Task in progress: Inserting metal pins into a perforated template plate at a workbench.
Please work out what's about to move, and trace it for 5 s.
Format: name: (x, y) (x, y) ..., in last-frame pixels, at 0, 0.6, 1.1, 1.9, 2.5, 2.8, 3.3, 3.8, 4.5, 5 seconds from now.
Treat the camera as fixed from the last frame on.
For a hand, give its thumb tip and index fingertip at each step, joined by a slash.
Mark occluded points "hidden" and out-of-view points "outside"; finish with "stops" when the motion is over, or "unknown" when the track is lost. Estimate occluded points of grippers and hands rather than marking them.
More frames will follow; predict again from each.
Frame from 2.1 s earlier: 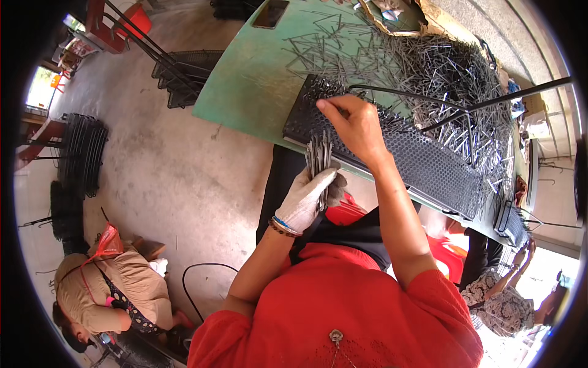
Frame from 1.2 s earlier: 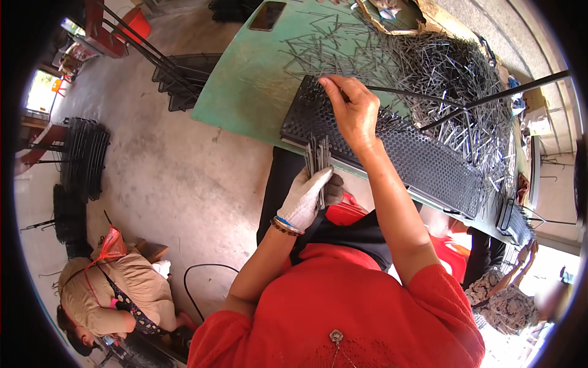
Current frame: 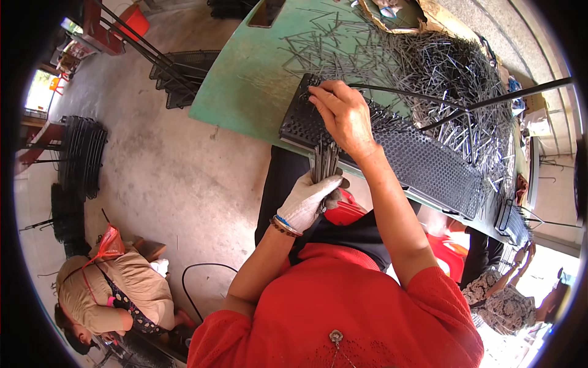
bundle of metal pins: (325, 166) (323, 164) (324, 162) (324, 165) (327, 166) (327, 165) (327, 165) (337, 172) (338, 175) (332, 166)
thin metal pin: hidden hidden (337, 146) (328, 101) hidden hidden hidden hidden hidden hidden
left hand: (336, 177)/(337, 176) (335, 176)/(338, 173) (335, 173)/(338, 173) (331, 170)/(335, 169) (336, 174)/(335, 174) (336, 174)/(335, 175) (334, 174)/(335, 174) (347, 180)/(348, 188) (349, 184)/(348, 192) (341, 178)/(338, 180)
right hand: (316, 101)/(315, 89) (320, 106)/(320, 95) (338, 128)/(337, 129) (341, 92)/(343, 90) (324, 105)/(325, 101) (320, 108)/(322, 102) (329, 113)/(334, 105) (333, 151)/(335, 146) (334, 157)/(334, 151) (358, 125)/(353, 128)

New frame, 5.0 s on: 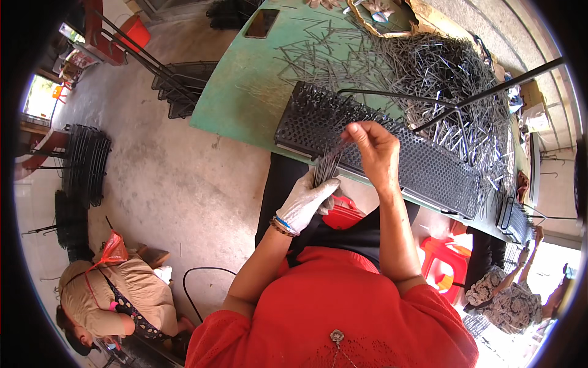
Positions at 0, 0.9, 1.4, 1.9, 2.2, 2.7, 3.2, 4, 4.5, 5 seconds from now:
bundle of metal pins: (326, 170) (321, 171) (322, 171) (321, 171) (321, 170) (326, 173) (331, 178) (312, 174) (312, 173) (306, 168)
thin metal pin: (338, 147) (324, 105) hidden hidden hidden hidden hidden hidden hidden hidden
left hand: (335, 181)/(333, 183) (331, 180)/(332, 181) (332, 180)/(332, 179) (332, 180)/(332, 179) (329, 178)/(331, 180) (332, 182)/(335, 181) (342, 189)/(343, 186) (321, 186)/(323, 185) (321, 182)/(325, 182) (316, 177)/(319, 178)
right hand: (349, 129)/(344, 132) (335, 101)/(338, 97) (318, 107)/(322, 102) (317, 109)/(322, 103) (321, 108)/(326, 103) (319, 113)/(324, 108) (327, 160)/(333, 155) (299, 89)/(302, 84) (291, 105)/(292, 98) (301, 111)/(303, 101)

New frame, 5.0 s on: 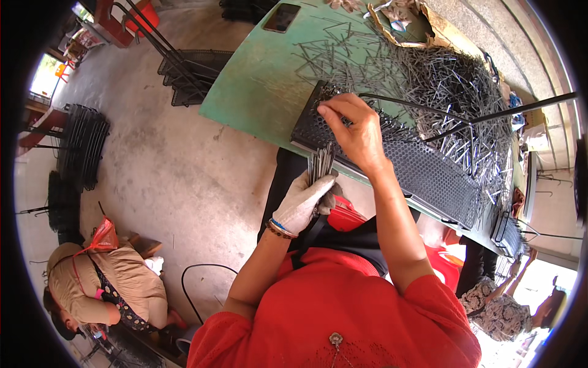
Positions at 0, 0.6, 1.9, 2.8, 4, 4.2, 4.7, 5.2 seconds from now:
thin metal pin: hidden hidden hidden hidden hidden hidden (327, 145) (341, 108)
right hand: (324, 110)/(326, 100) (328, 123)/(334, 130) (318, 102)/(322, 98) (317, 111)/(320, 105) (344, 99)/(348, 95) (331, 108)/(334, 102) (328, 122)/(335, 119) (351, 96)/(351, 96)

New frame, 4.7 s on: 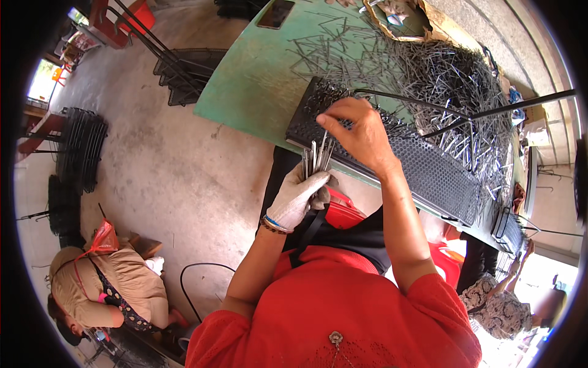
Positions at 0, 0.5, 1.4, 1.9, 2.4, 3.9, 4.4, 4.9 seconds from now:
bundle of metal pins: (315, 163) (321, 163) (318, 166) (317, 165) (319, 165) (342, 169) stops
thin metal pin: (323, 143) (337, 105) hidden hidden hidden hidden hidden hidden
thin metal pin: hidden hidden hidden hidden hidden (359, 164) (377, 141) hidden
left hand: (325, 172)/(324, 170) (327, 172)/(329, 173) (325, 174)/(326, 173) (323, 172)/(326, 171) (325, 171)/(329, 171) (348, 180)/(350, 175) (344, 178)/(347, 179) (342, 179)/(348, 181)
right hand: (324, 120)/(331, 116) (347, 93)/(347, 92) (342, 102)/(347, 100) (328, 106)/(330, 101) (327, 107)/(326, 100) (364, 150)/(362, 146) (385, 132)/(383, 127) (361, 109)/(363, 100)

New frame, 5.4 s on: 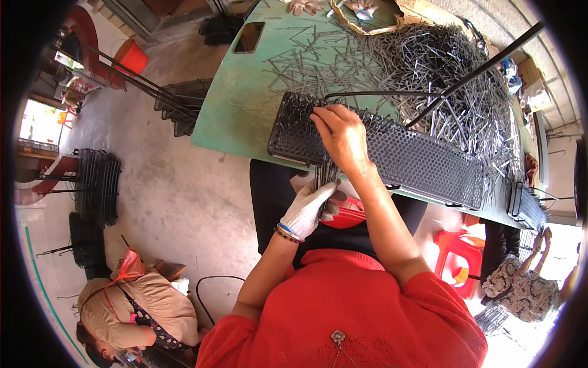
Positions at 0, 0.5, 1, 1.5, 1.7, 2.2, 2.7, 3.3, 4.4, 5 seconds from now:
bundle of metal pins: (325, 177) (327, 177) (324, 175) (321, 171) (320, 172) (319, 172) (317, 168) (322, 170) (327, 169) (328, 172)
thin metal pin: hidden hidden hidden (340, 128) (328, 112) hidden hidden hidden hidden hidden
thin metal pin: hidden hidden hidden hidden hidden hidden (331, 166) (328, 115) hidden hidden
thin metal pin: hidden hidden hidden hidden hidden hidden hidden hidden (339, 163) (341, 119)
left hand: (331, 184)/(337, 187) (332, 185)/(336, 188) (330, 184)/(335, 183) (326, 179)/(330, 179) (327, 180)/(332, 179) (328, 181)/(331, 180) (323, 176)/(332, 174) (330, 179)/(334, 179) stops
right hand: (316, 118)/(318, 110) (316, 121)/(317, 116) (332, 126)/(333, 119) (345, 116)/(346, 116) (340, 108)/(343, 104) (323, 121)/(325, 117) (331, 152)/(334, 149) (338, 110)/(342, 105) (340, 146)/(339, 147) (352, 115)/(355, 109)

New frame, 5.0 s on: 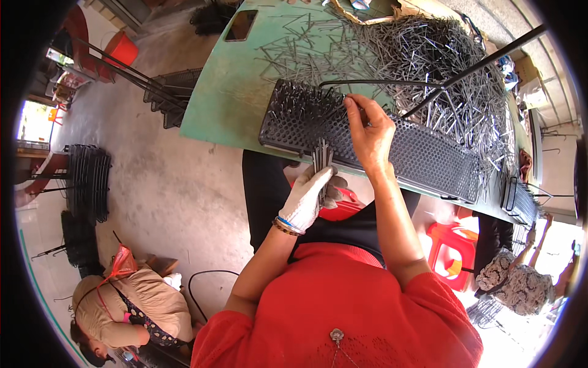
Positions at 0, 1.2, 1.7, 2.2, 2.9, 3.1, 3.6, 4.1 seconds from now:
bundle of metal pins: (322, 162) (323, 163) (327, 164) (333, 163) (310, 164) (304, 164) (297, 161) (296, 163)
thin metal pin: hidden hidden hidden hidden (316, 154) (312, 153) (320, 111) (293, 100)
left hand: (327, 169)/(333, 171) (332, 171)/(337, 171) (334, 173)/(338, 173) (338, 174)/(343, 174) (316, 177)/(324, 175) (310, 176)/(316, 174) (301, 172)/(306, 170) (301, 174)/(305, 173)
right hand: (347, 103)/(350, 97) (330, 109)/(333, 104) (334, 113)/(338, 104) (340, 143)/(341, 141) (320, 137)/(318, 138) (315, 134)/(313, 131) (329, 100)/(327, 94) (305, 98)/(302, 90)

